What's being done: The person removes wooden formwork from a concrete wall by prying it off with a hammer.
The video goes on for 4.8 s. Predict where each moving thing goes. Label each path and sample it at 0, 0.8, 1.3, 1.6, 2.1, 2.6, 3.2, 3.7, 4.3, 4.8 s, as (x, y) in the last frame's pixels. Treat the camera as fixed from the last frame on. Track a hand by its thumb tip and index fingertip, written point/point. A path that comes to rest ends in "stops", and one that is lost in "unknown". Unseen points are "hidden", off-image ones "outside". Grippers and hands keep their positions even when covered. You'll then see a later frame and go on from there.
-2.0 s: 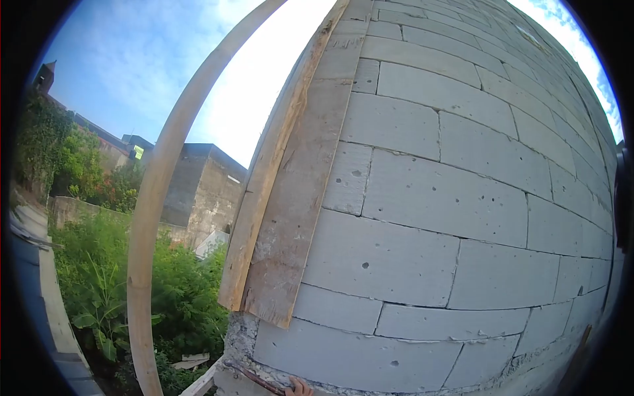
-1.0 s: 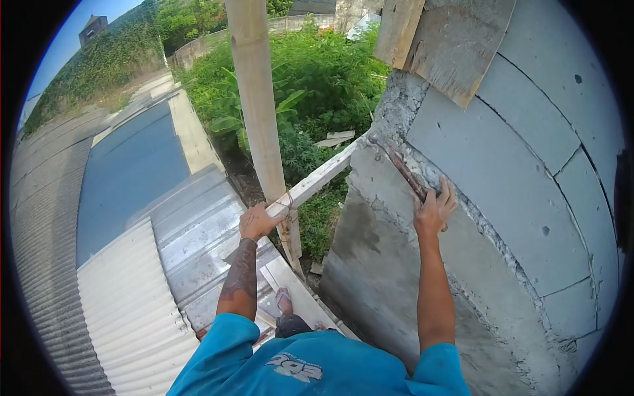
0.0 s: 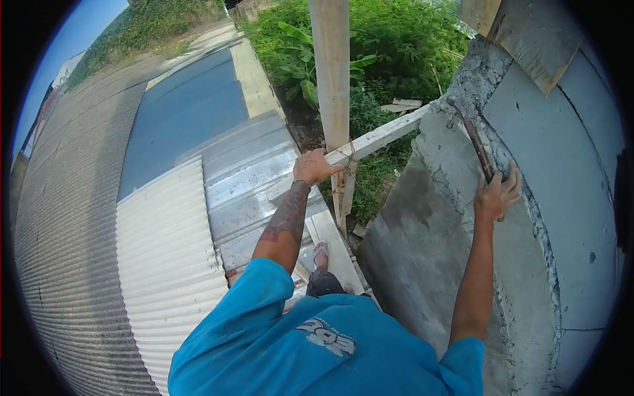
rusty claw hammer: (477, 147) (418, 250) (407, 303) (402, 321) (385, 304) (387, 310) (389, 317) (391, 322) (386, 332) (383, 324)
left hand: (342, 168)/(325, 155) (342, 167)/(333, 153) (343, 167)/(330, 154) (344, 168)/(331, 154) (344, 168)/(329, 157) (342, 169)/(333, 153) (341, 170)/(333, 151) (333, 180)/(323, 160) (332, 177)/(323, 160) (332, 175)/(321, 163)
right hand: (482, 170)/(494, 175) (420, 271)/(429, 275) (386, 353)/(384, 361) (391, 329)/(389, 338) (384, 317)/(391, 323) (384, 327)/(387, 335) (384, 328)/(385, 335) (383, 332)/(381, 338) (376, 333)/(375, 342) (374, 334)/(375, 343)

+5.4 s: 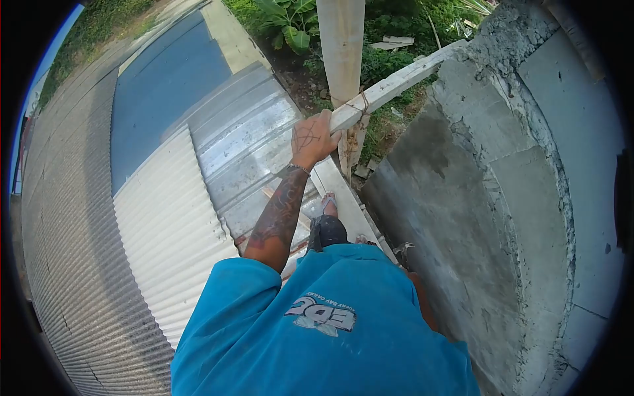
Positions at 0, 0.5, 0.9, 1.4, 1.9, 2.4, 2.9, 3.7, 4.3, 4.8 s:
rusty claw hammer: (404, 257) (406, 261) (429, 240) (462, 35) outside outside outside outside outside outside
left hand: (343, 132)/(329, 119) (341, 131)/(327, 120) (337, 134)/(327, 117) (330, 143)/(331, 114) (320, 149)/(333, 109) (316, 146)/(334, 108) stops
right hand: (396, 270)/(399, 271) (405, 274)/(409, 280) (432, 260)/(438, 263) (470, 47)/(477, 46) outside outside outside outside outside outside

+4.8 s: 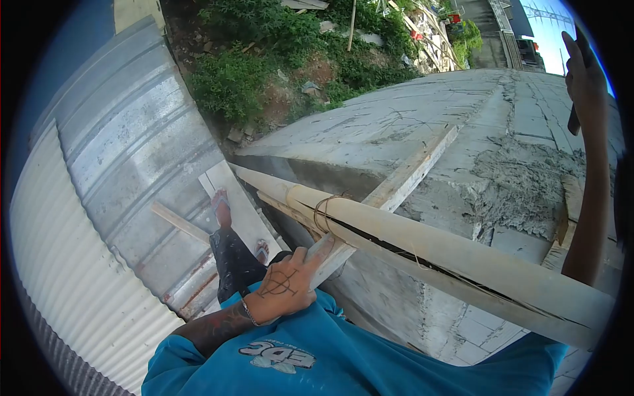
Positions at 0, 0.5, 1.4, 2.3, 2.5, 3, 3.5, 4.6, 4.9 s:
rusty claw hammer: hidden hidden (515, 51) (452, 167) (461, 125) (503, 246) (479, 230) (471, 215) (471, 217)
left hand: (308, 293)/(325, 237) (309, 291)/(326, 238) (307, 289)/(325, 233) (308, 290)/(327, 235) (310, 294)/(328, 240) (319, 294)/(321, 254) (327, 278)/(314, 266) (406, 256)/(405, 225) (405, 254)/(401, 231)
right hand: (563, 50)/(564, 71) (549, 37)/(556, 49) (548, 102)/(554, 110) (494, 184)/(501, 185) (492, 191)/(501, 193) (495, 247)/(494, 258) (478, 257)/(484, 260) (473, 248)/(482, 249) (473, 248)/(482, 249)

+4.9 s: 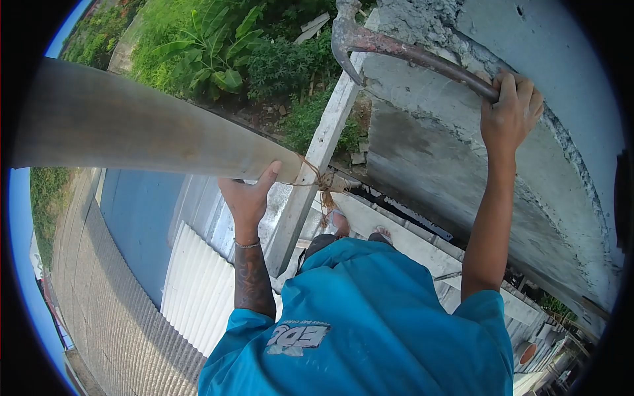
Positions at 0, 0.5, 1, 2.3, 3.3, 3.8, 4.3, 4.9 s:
rusty claw hammer: (421, 57) (419, 64) (414, 68) (419, 66) (436, 74) (474, 92) (423, 73) (427, 33)
left hand: (278, 162)/(252, 150) (287, 202)/(254, 172) (312, 226)/(293, 202) (302, 179)/(281, 164) (311, 184)/(281, 166) (318, 180)/(271, 172) (314, 213)/(277, 180) (297, 235)/(286, 187)
right hand: (491, 90)/(498, 79) (489, 88)/(496, 79) (482, 82)/(495, 84) (488, 84)/(500, 78) (496, 83)/(504, 85) (505, 98)/(510, 96) (489, 76)/(503, 86) (453, 53)/(473, 43)

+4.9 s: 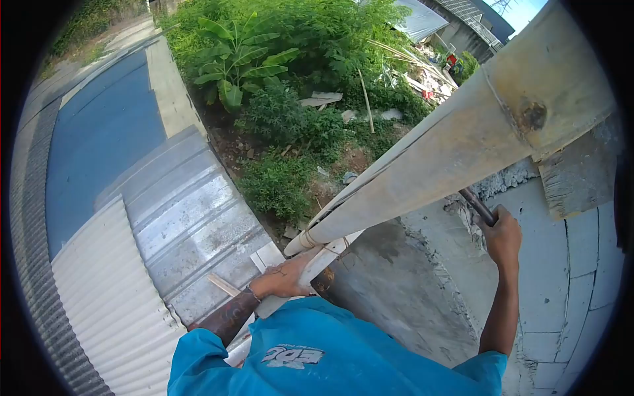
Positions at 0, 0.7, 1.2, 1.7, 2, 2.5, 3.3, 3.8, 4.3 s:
rusty claw hammer: (477, 206) (398, 143) (391, 139) (399, 150) (365, 106) (346, 59) (396, 163) (381, 120) (380, 107)
left hand: (309, 291)/(317, 247) (305, 288)/(314, 260) (305, 288)/(316, 255) (305, 289)/(317, 257) stops
right hand: (483, 222)/(495, 222) (418, 128)/(429, 122) (419, 126)/(422, 118) (434, 135)/(432, 127) (394, 132)/(407, 126) (363, 68)/(385, 76) (421, 146)/(435, 148) (412, 119)/(427, 121) (412, 109)/(425, 116)

